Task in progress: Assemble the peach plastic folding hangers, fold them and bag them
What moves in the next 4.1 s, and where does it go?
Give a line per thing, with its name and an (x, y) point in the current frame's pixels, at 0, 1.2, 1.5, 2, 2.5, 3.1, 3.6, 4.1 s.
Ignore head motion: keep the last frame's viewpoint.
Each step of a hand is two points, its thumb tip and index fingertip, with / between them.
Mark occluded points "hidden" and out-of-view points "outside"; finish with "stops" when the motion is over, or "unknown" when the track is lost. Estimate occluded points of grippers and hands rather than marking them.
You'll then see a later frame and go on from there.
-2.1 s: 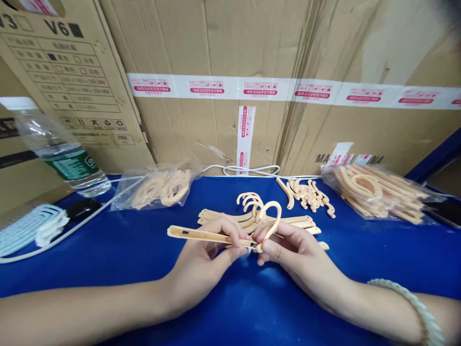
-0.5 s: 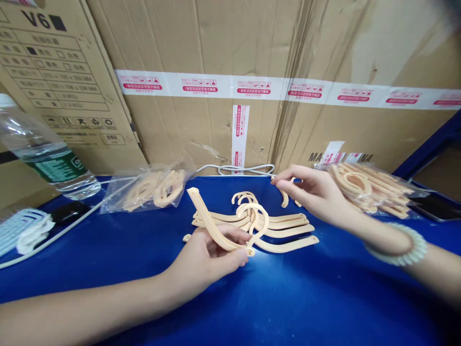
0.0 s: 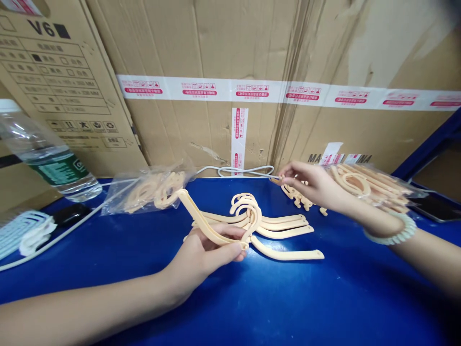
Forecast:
peach folding hanger: (241, 243) (246, 251) (248, 254) (249, 253) (234, 222) (251, 227) (250, 239) (248, 210)
peach folding hanger: (251, 237) (251, 237) (251, 237) (251, 237) (251, 237) (251, 237) (249, 252) (247, 217)
peach folding hanger: (252, 223) (252, 223) (252, 223) (252, 223) (252, 223) (252, 223) (252, 223) (248, 203)
peach folding hanger: (249, 214) (249, 214) (249, 214) (249, 214) (249, 214) (249, 214) (249, 214) (247, 197)
peach hanger arm: hidden (264, 208) (265, 213) (268, 217) (281, 210) (277, 235) (275, 251) (268, 214)
left hand: (247, 246)/(247, 237) (249, 258)/(243, 252) (252, 259)/(243, 252) (250, 261)/(239, 253) (235, 227)/(230, 222) (201, 233)/(198, 230) (206, 252)/(198, 261) (213, 220)/(206, 229)
right hand: (281, 179)/(280, 180) (250, 245)/(247, 233) (250, 251)/(255, 243) (251, 260)/(263, 249) (275, 228)/(275, 216) (301, 244)/(313, 258) (307, 258)/(302, 271) (287, 218)/(288, 222)

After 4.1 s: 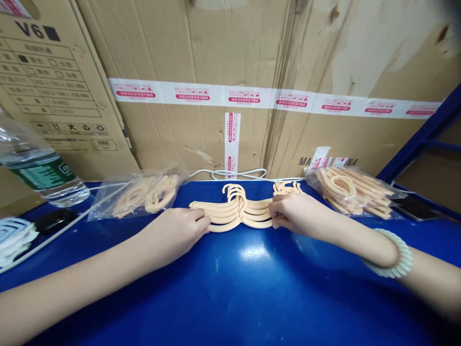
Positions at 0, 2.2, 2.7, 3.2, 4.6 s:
peach folding hanger: (240, 213) (239, 201) stops
peach folding hanger: (240, 220) (244, 210) (243, 210) (239, 209) (236, 205)
peach folding hanger: (239, 207) (239, 196) stops
peach hanger arm: (259, 217) (262, 207) stops
left hand: (205, 223)/(198, 233) (213, 226)/(218, 225) (212, 227)/(216, 225) (213, 226)/(217, 226) (211, 219)/(218, 221)

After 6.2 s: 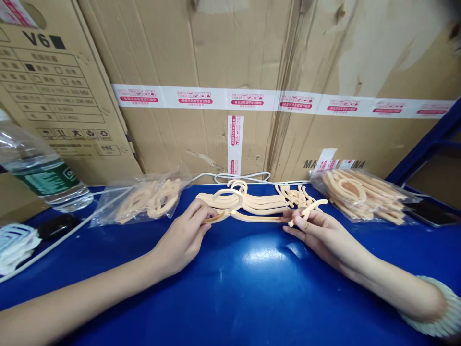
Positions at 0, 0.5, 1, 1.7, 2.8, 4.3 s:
peach folding hanger: (232, 211) (232, 214) (235, 221) (234, 215) (236, 206) (230, 234)
peach hanger end clip: (308, 210) (305, 209) (303, 209) (306, 212) (329, 199) (308, 245)
left hand: (207, 220)/(217, 220) (208, 221)/(220, 220) (209, 224)/(222, 224) (209, 223)/(222, 223) (215, 227)/(226, 218) (180, 245)/(198, 241)
right hand: (295, 219)/(293, 219) (291, 217)/(291, 221) (290, 222)/(296, 225) (292, 221)/(298, 226) (307, 205)/(302, 204) (312, 238)/(314, 242)

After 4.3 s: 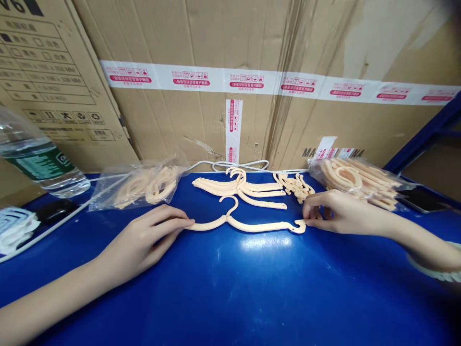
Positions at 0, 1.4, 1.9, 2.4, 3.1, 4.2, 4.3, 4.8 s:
peach folding hanger: (239, 192) (239, 192) (239, 192) (237, 189) (233, 193) (229, 204) stops
peach hanger arm: (262, 204) (262, 204) (262, 204) (258, 198) (259, 205) (262, 213) stops
left hand: (178, 227)/(195, 224) (177, 226)/(192, 223) (180, 227)/(196, 223) (181, 235)/(201, 231) (182, 229)/(193, 214) (192, 234)/(197, 229) (192, 234)/(197, 228) (195, 230)/(199, 228)
right hand: (306, 221)/(308, 225) (301, 195)/(297, 195) (292, 198)/(286, 196) (278, 201)/(278, 205) (288, 208)/(298, 214) (311, 200)/(320, 205) (313, 199)/(324, 207) (346, 180)/(357, 191)

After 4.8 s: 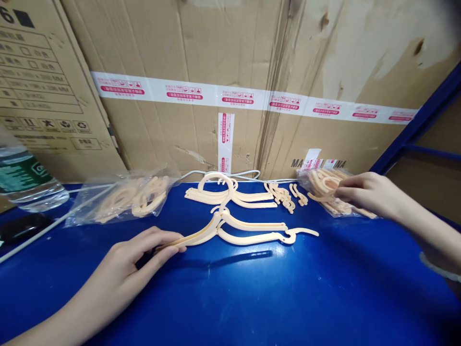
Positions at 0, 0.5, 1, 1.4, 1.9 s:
peach folding hanger: (221, 215) (222, 217) (222, 223) (224, 227) (221, 216)
peach hanger arm: (253, 227) (254, 228) (255, 235) (257, 236) (255, 223)
peach hanger end clip: hidden (308, 204) (297, 208) (297, 208) (307, 199)
left hand: (184, 246)/(189, 243) (179, 252)/(186, 242) (177, 252)/(185, 240) (177, 254)/(187, 241) (165, 257)/(181, 241)
right hand: (331, 191)/(341, 201) (291, 222)/(293, 221) (290, 229)/(290, 229) (282, 230)/(292, 231) (291, 210)/(288, 212)

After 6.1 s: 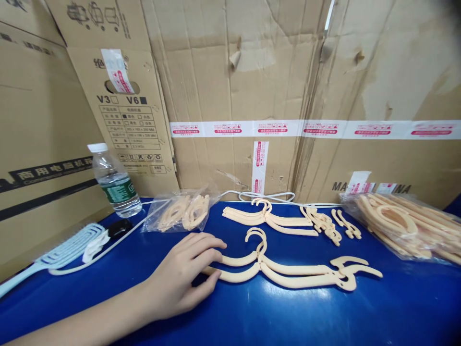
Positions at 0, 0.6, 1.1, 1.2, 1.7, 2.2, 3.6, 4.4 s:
peach folding hanger: (266, 219) (266, 219) (264, 219) (266, 218) (266, 217) (259, 191) (255, 258) (258, 269)
left hand: (213, 268)/(224, 264) (237, 246)/(243, 240) (236, 224)/(243, 223) (238, 224)/(243, 222) (242, 219)/(243, 223) (238, 204)/(237, 208) (226, 272)/(238, 262) (224, 278)/(235, 268)

